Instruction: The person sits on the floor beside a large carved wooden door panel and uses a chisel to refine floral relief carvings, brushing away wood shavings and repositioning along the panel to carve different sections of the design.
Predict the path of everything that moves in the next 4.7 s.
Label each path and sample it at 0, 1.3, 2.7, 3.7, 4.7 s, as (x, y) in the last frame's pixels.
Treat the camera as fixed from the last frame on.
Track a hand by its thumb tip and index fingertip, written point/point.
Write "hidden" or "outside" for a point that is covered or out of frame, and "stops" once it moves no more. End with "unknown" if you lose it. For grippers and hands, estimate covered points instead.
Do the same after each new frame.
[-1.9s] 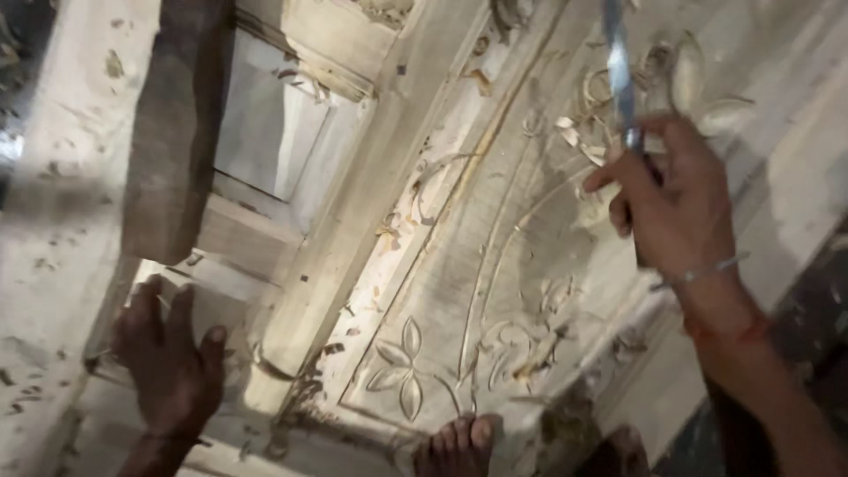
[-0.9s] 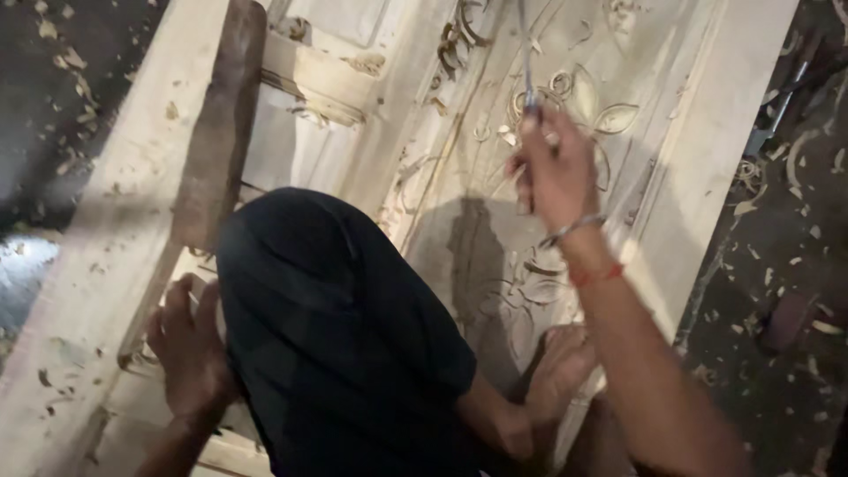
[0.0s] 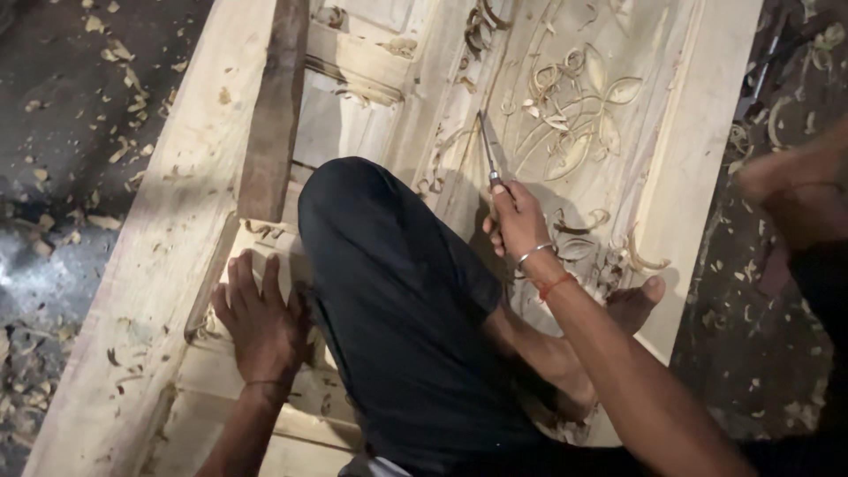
steel chisel with dark wooden handle: (494, 175) (467, 234) (466, 220) stops
left hand: (298, 289)/(270, 257) (463, 210)/(457, 219) (457, 206)/(456, 210) (461, 189)/(456, 199) (457, 196)/(455, 200)
right hand: (496, 188)/(488, 196) (478, 263)/(477, 241) (475, 257)/(475, 236) (475, 240)/(474, 221) (477, 234)/(477, 215)

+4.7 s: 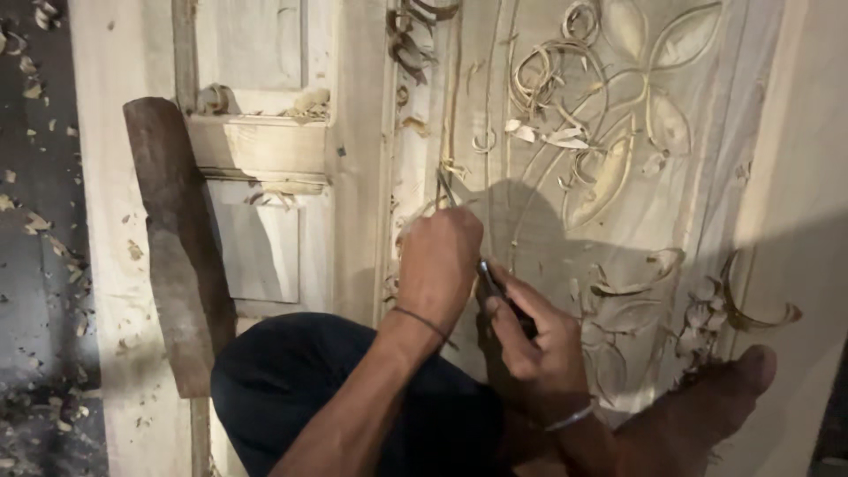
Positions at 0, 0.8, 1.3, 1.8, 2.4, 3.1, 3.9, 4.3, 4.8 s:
steel chisel with dark wooden handle: (480, 260) (508, 248) hidden hidden (485, 255) (478, 243) (480, 230) (480, 248) (479, 245)
left hand: (466, 232)/(466, 234) (500, 219)/(499, 226) unknown
right hand: (493, 294)/(492, 261) (526, 291)/(522, 255) unknown

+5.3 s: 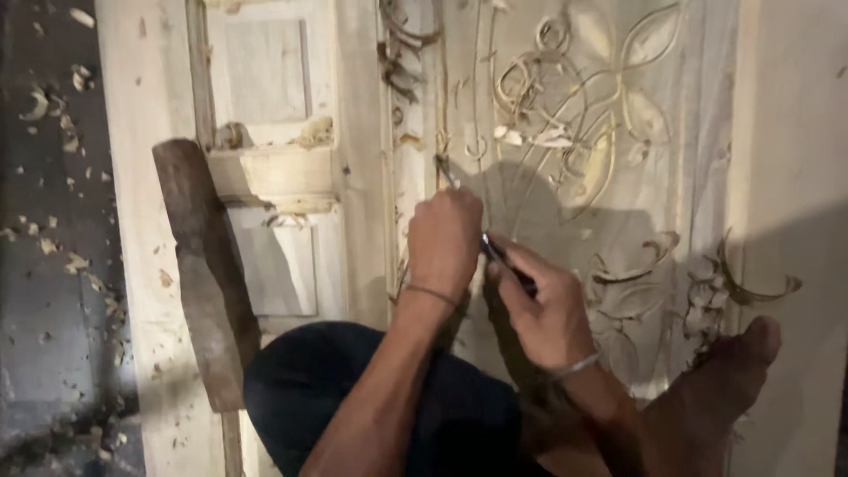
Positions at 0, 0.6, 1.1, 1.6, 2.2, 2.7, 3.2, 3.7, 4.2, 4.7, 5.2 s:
steel chisel with dark wooden handle: (482, 237) (488, 250) (494, 240) (495, 238) (492, 246) (495, 234) (494, 224) (492, 209) (492, 228) (497, 230) (494, 252)
left hand: (465, 215)/(464, 220) (482, 220)/(475, 236) (490, 243)/(484, 242) (493, 243)/(486, 241) (491, 235)/(484, 235) (494, 231)/(487, 228) (491, 220)/(484, 225) (490, 208)/(483, 209) (487, 218)/(481, 222) (493, 225)/(487, 231) (491, 242)/(486, 247)
right hand: (500, 272)/(496, 241) (504, 292)/(494, 246) (512, 286)/(503, 251) (509, 278)/(499, 246) (511, 279)/(505, 250) (510, 271)/(499, 245) (505, 261)/(496, 237) (508, 248)/(498, 220) (510, 264)/(497, 236) (513, 267)/(503, 243) (512, 283)/(503, 251)

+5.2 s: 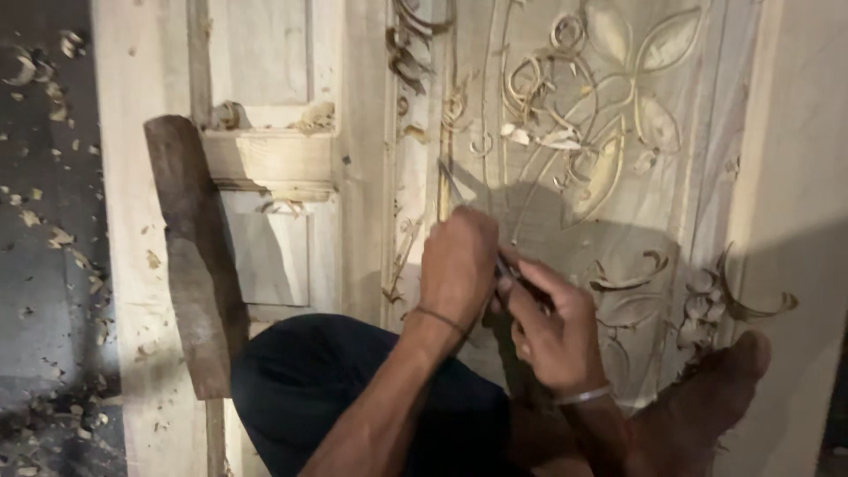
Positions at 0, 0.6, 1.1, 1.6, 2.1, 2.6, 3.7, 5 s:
steel chisel with dark wooden handle: (492, 250) (493, 224) (491, 227) (489, 225) (484, 217) (486, 198) (490, 202) (496, 199)
left hand: (489, 240)/(483, 245) (489, 223)/(483, 226) (489, 207)/(483, 215) (484, 207)/(481, 212) (483, 204)/(474, 208) (482, 187)/(475, 197) (486, 188)/(480, 191) (491, 194)/(485, 206)
right hand: (507, 283)/(501, 251) (509, 269)/(499, 245) (509, 257)/(497, 228) (504, 250)/(494, 224) (497, 242)/(489, 220) (501, 236)/(494, 211) (506, 234)/(496, 205) (512, 237)/(498, 219)

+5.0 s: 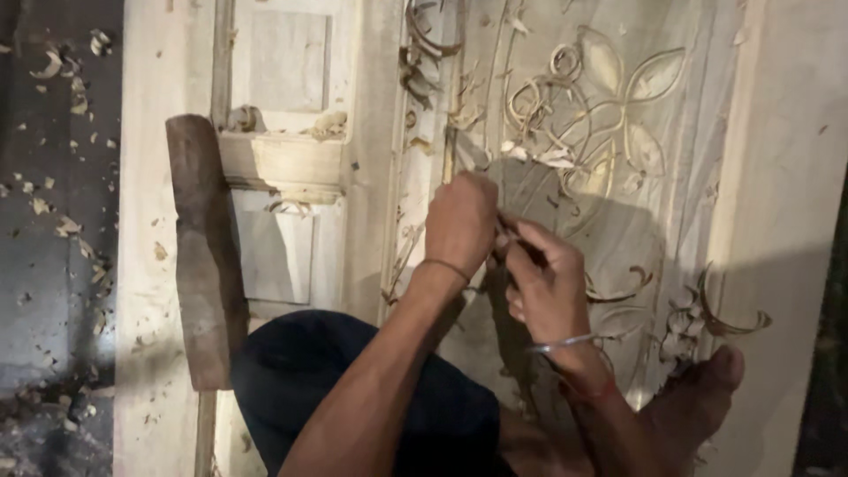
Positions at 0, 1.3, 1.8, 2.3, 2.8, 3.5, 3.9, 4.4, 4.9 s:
steel chisel with dark wooden handle: (493, 212) (500, 198) (500, 197) (503, 202) (502, 203) (499, 185) (495, 195) (494, 155) (510, 225)
left hand: (488, 208)/(482, 219) (495, 188)/(488, 189) (495, 181)/(490, 187) (496, 191)/(494, 209) (495, 180)/(495, 199) (498, 174)/(493, 188) (492, 166)/(492, 187) (483, 138)/(483, 163) (510, 221)/(494, 234)
right hand: (507, 248)/(494, 231) (512, 224)/(503, 199) (513, 226)/(502, 200) (512, 231)/(501, 207) (515, 229)/(503, 205) (513, 222)/(509, 195) (509, 214)/(501, 189) (508, 190)/(501, 162) (521, 249)/(511, 226)

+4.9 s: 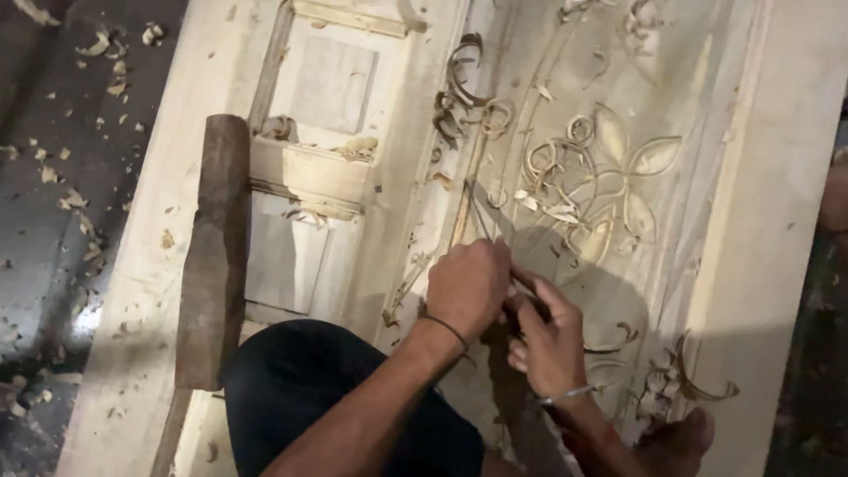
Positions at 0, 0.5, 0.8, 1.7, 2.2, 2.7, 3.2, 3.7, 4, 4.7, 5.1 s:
steel chisel with dark wooden handle: (506, 268) (567, 238) (580, 232) (509, 233) (502, 239) (495, 241) (493, 230) (495, 219) (494, 208) (496, 224) (503, 203)
left hand: (507, 264)/(489, 274) (557, 281)/(539, 299) (534, 255)/(521, 229) (502, 215)/(522, 233) (497, 220)/(513, 242) (492, 219)/(507, 241) (487, 211)/(507, 228) (489, 203)/(506, 225) (492, 189)/(507, 213) (489, 195)/(508, 211) (497, 191)/(512, 197)
right hand: (515, 292)/(507, 269) (575, 283)/(578, 253) (586, 274)/(590, 242) (516, 261)/(509, 235) (514, 263)/(505, 236) (508, 262)/(502, 236) (503, 255)/(497, 230) (501, 248)/(500, 218) (505, 235)/(502, 208) (504, 237)/(501, 209) (507, 227)/(507, 205)

